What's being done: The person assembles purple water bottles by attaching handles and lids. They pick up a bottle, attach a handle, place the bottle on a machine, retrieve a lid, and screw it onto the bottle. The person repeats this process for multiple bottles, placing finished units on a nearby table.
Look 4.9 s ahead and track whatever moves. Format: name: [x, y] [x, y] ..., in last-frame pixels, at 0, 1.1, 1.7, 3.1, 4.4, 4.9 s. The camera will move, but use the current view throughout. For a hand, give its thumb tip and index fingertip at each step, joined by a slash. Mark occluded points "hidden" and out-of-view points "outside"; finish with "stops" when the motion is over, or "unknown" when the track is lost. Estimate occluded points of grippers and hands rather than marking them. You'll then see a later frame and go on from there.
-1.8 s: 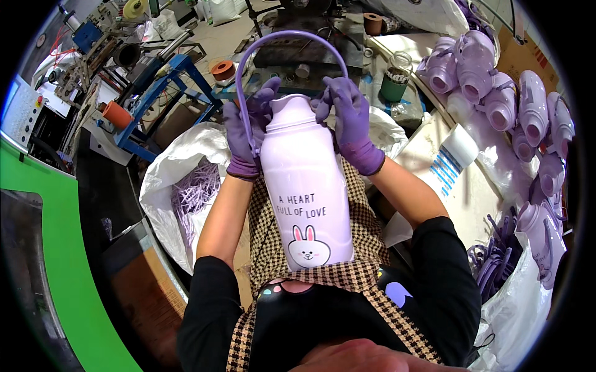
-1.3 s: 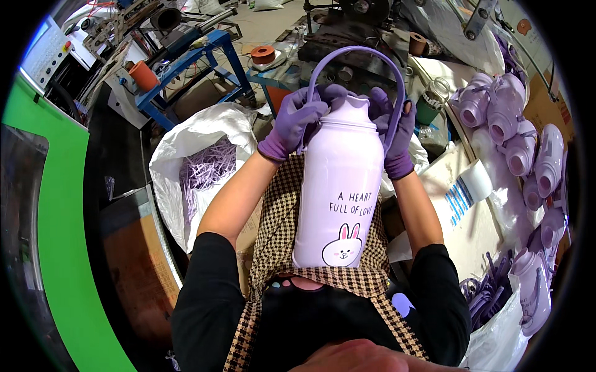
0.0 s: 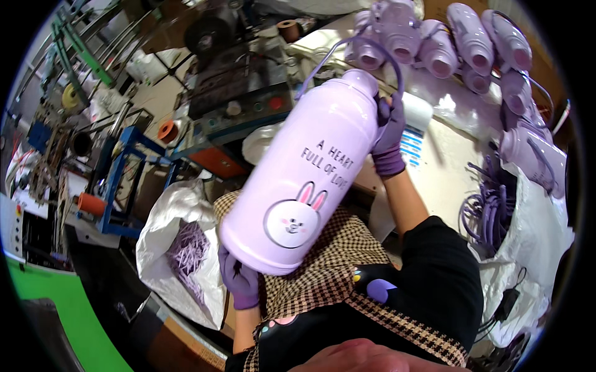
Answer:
purple bottle with rabbit print: [303, 172] [283, 239] [414, 71] [342, 53] stops
purple arched handle: [359, 39] [329, 110] [464, 150] hidden hidden hidden
purple bottle with bear print: hidden hidden hidden hidden [194, 356] [221, 290]
left hand: [239, 256]/[234, 245] [264, 225]/[262, 211] [236, 214]/[243, 205] [287, 212]/[286, 204] outside [222, 304]/[221, 293]
right hand: [392, 94]/[386, 107] [335, 156]/[305, 139] [460, 132]/[447, 123] [366, 117]/[344, 110] [297, 174]/[281, 180] [240, 276]/[221, 261]

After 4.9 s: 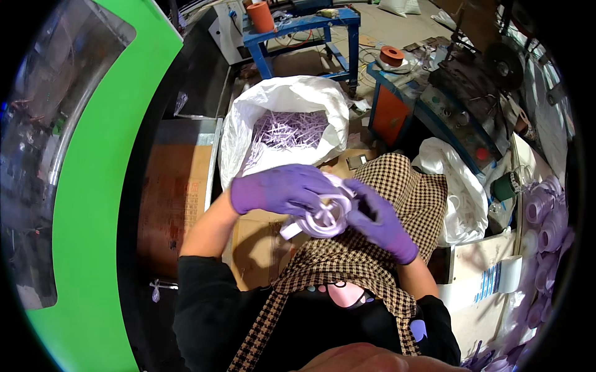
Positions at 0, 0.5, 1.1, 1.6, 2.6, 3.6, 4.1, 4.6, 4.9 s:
purple bottle with bear print: [321, 206] [350, 178] [350, 160] [303, 132] [333, 174] [333, 167] [383, 160] [397, 178] [398, 181]
white plastic ring: hidden hidden hidden hidden [389, 206] [358, 203] hidden hidden hidden
purple plastic scrap strip: [326, 216] [360, 190] hidden hidden hidden hidden hidden hidden hidden
left hand: [309, 216]/[321, 210] [366, 220]/[355, 162] [378, 212]/[387, 186] [306, 139]/[278, 105] [344, 196]/[349, 186] [367, 210]/[378, 165] [350, 248]/[365, 234] [348, 259]/[361, 269] [348, 254]/[363, 274]
right hand: [350, 218]/[349, 189] [367, 203]/[371, 182] [356, 218]/[358, 205] [434, 198]/[440, 185] [382, 219]/[389, 215] [366, 207]/[363, 198] [442, 255]/[449, 247] [472, 295]/[475, 297] [474, 232]/[474, 227]

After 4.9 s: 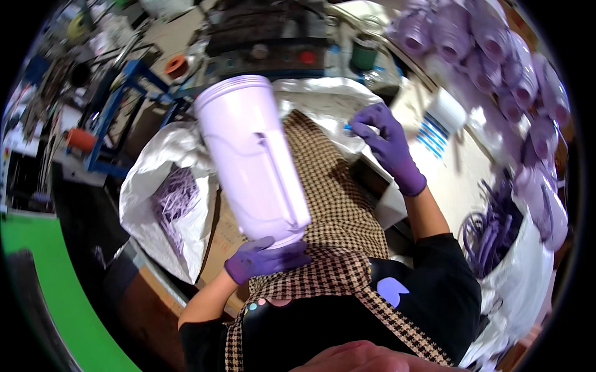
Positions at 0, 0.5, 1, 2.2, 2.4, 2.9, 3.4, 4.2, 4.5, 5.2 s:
purple bottle with bear print: [253, 163] [258, 162] [181, 182] outside outside outside outside outside outside outside
purple arched handle: hidden hidden hidden hidden hidden hidden hidden [367, 127] [316, 158] [362, 151]
blue and white barcode sticker: [348, 128] [257, 111] hidden hidden hidden hidden hidden hidden hidden hidden
left hand: [280, 252]/[308, 254] [273, 235]/[300, 239] [175, 235]/[138, 231] outside [243, 4]/outside [271, 115]/[271, 109] [281, 117]/[283, 114] [289, 126]/[285, 99] [293, 181]/[297, 166] outside
right hand: [357, 131]/[353, 126] [255, 105]/[260, 107] [349, 108]/[351, 104] [338, 131]/[340, 130] [334, 133]/[338, 131] [339, 125]/[340, 123] [454, 221]/[456, 217] [398, 160]/[382, 168] [357, 207]/[338, 206] [358, 212]/[356, 197]

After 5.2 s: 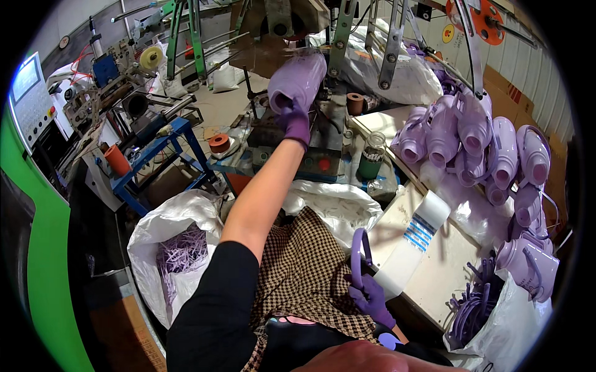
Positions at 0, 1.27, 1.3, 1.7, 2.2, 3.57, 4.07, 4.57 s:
purple bottle with bear print: [297, 82] [282, 258] [284, 257] [294, 247] [299, 250] [404, 233] [568, 239] [561, 243]
purple arched handle: [359, 244] [234, 256] [235, 271] [302, 126] [293, 139] [358, 252] hidden hidden
left hand: [296, 94]/[283, 97] [265, 194]/[275, 189] [266, 193]/[277, 188] [232, 171]/[268, 166] [253, 162]/[262, 176] [273, 231]/[283, 221] [306, 236]/[309, 236] [316, 247]/[316, 245]
right hand: [349, 291]/[349, 279] [283, 229]/[286, 215] [281, 245]/[284, 231] [321, 173]/[319, 166] [335, 168]/[316, 172] [472, 239]/[477, 226] [553, 246]/[559, 241] [503, 201]/[510, 193]

